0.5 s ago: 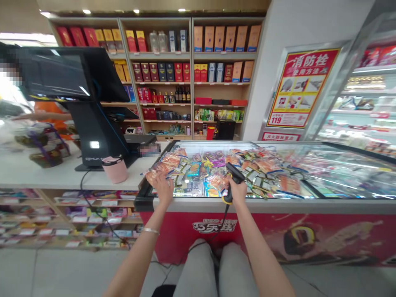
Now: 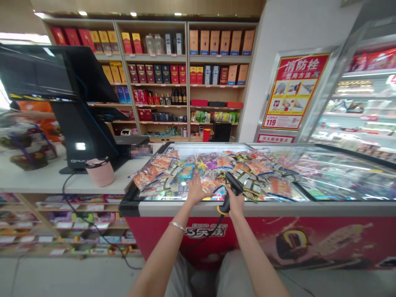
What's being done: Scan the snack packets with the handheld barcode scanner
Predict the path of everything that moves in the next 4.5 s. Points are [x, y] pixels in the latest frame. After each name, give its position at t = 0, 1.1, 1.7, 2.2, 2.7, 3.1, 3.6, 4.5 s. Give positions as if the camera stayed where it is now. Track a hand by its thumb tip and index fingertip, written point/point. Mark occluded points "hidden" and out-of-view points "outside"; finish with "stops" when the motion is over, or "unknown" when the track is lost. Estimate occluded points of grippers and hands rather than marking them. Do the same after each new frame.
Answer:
black and yellow barcode scanner: hidden [217, 177] [219, 177] [219, 174] [187, 164] [178, 170] [179, 170] [247, 160]
clear orange snack packet: [209, 186] [195, 155] [197, 157] [194, 155] [152, 159] [148, 168] [147, 171] [145, 173]
left hand: [214, 194]/[201, 176] [198, 161]/[193, 152] [200, 163]/[197, 153] [197, 162]/[193, 152] [159, 162]/[150, 153] [158, 172]/[146, 167] [155, 172]/[147, 167] [220, 161]/[218, 152]

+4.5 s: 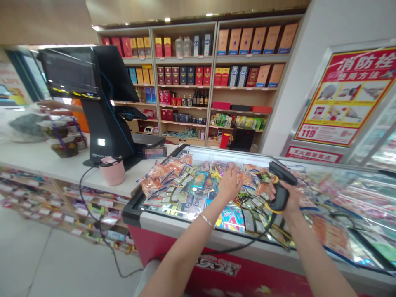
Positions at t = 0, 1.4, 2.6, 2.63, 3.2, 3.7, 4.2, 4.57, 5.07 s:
black and yellow barcode scanner: [280, 186] [275, 190] [254, 184] [253, 184] [254, 184] [254, 184] [242, 181] [201, 195] [199, 198]
green-edged snack packet: hidden [226, 170] [218, 170] [217, 170] [218, 171] [219, 172] [191, 170] [154, 192] [151, 198]
left hand: [240, 179]/[238, 168] [226, 169]/[230, 169] [218, 171]/[220, 160] [218, 171]/[220, 160] [218, 172]/[221, 161] [219, 173]/[222, 163] [199, 175]/[199, 167] [169, 191]/[163, 178] [165, 192]/[164, 187]
right hand: [279, 183]/[274, 183] [273, 185]/[269, 187] [248, 180]/[249, 183] [248, 180]/[249, 183] [249, 180]/[248, 181] [249, 180]/[249, 183] [239, 175]/[238, 181] [201, 189]/[200, 192] unknown

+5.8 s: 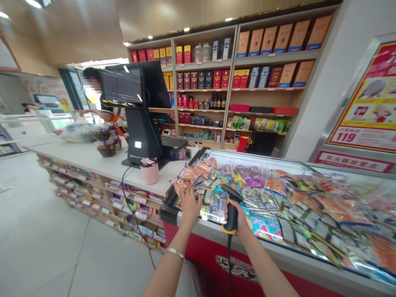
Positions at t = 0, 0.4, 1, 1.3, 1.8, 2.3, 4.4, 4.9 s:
black and yellow barcode scanner: [232, 206] [233, 208] [329, 225] [353, 230] [321, 199] [321, 201] [346, 198] [240, 182]
clear orange snack packet: [275, 186] [275, 186] [275, 186] [275, 186] [275, 186] [276, 186] [274, 165] [195, 175]
left hand: [198, 195]/[196, 190] [192, 193]/[193, 190] [246, 196]/[245, 187] [274, 193]/[269, 182] [280, 198]/[275, 185] [271, 189]/[265, 183] [266, 181]/[271, 176] [201, 186]/[196, 181]
right hand: [229, 201]/[228, 206] [232, 201]/[230, 205] [329, 219]/[322, 220] [353, 222]/[345, 224] [319, 194]/[315, 196] [317, 195]/[313, 195] [347, 194]/[338, 194] [241, 179]/[237, 181]

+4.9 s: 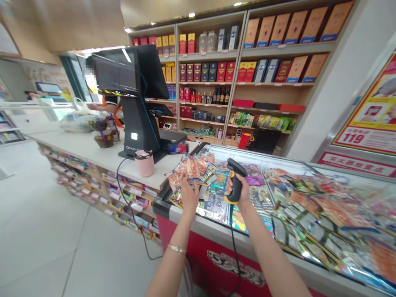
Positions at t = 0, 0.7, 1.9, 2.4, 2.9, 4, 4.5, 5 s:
black and yellow barcode scanner: [236, 179] [219, 185] [314, 197] [342, 209] [333, 211] [338, 208] [335, 212] [331, 212]
clear orange snack packet: [190, 169] [191, 175] [198, 177] stops
green-edged snack packet: hidden hidden hidden [299, 207] [299, 207] [299, 201] [282, 175] [278, 171]
left hand: [195, 181]/[191, 175] [195, 184]/[187, 173] [236, 180]/[233, 166] [307, 218]/[302, 196] [306, 223]/[304, 208] [285, 201]/[291, 198] [271, 183]/[271, 170] [267, 178]/[265, 166]
right hand: [237, 176]/[233, 177] [219, 181]/[216, 182] [315, 193]/[307, 192] [341, 202]/[335, 204] [332, 203]/[327, 205] [340, 203]/[330, 207] [338, 206]/[326, 206] [333, 207]/[322, 207]

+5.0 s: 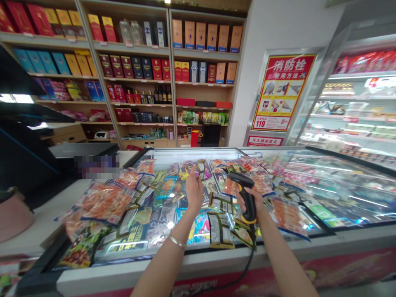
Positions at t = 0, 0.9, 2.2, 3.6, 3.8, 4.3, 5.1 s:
black and yellow barcode scanner: [246, 194] [245, 194] [153, 212] [152, 217] [152, 217] [152, 216] [266, 207]
green-edged snack packet: [199, 170] [194, 170] [66, 224] [63, 235] [62, 235] [61, 243] [61, 243]
left hand: [199, 177]/[195, 166] [197, 177]/[192, 166] [69, 229]/[60, 223] [67, 239]/[54, 230] [76, 236]/[61, 226] [89, 234]/[83, 219] [224, 201]/[220, 185]
right hand: [246, 188]/[240, 191] [245, 189]/[238, 190] [153, 204]/[150, 209] [149, 209]/[146, 216] [148, 210]/[145, 216] [151, 210]/[148, 214] [264, 201]/[261, 199]

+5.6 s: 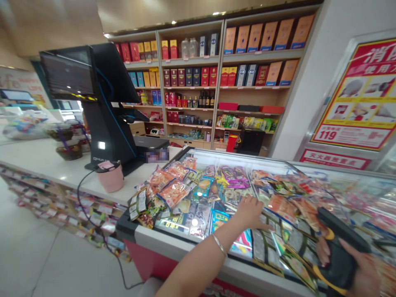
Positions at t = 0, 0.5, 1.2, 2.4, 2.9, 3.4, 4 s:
black and yellow barcode scanner: [340, 252] [339, 252] [300, 213] [298, 214] [228, 190] [199, 197] [201, 195]
green-edged snack packet: [264, 218] [262, 207] [242, 179] [237, 178] [167, 174] [174, 179] [178, 177]
left hand: [274, 231]/[263, 205] [265, 221]/[260, 204] [245, 189]/[240, 175] [241, 188]/[237, 173] [175, 178]/[170, 167] [178, 185]/[177, 175] [182, 181]/[181, 173]
right hand: [337, 239]/[333, 236] [335, 243]/[330, 236] [299, 206]/[292, 206] [296, 207]/[290, 207] [229, 187]/[224, 188] [199, 191]/[196, 194] [200, 190]/[197, 192]

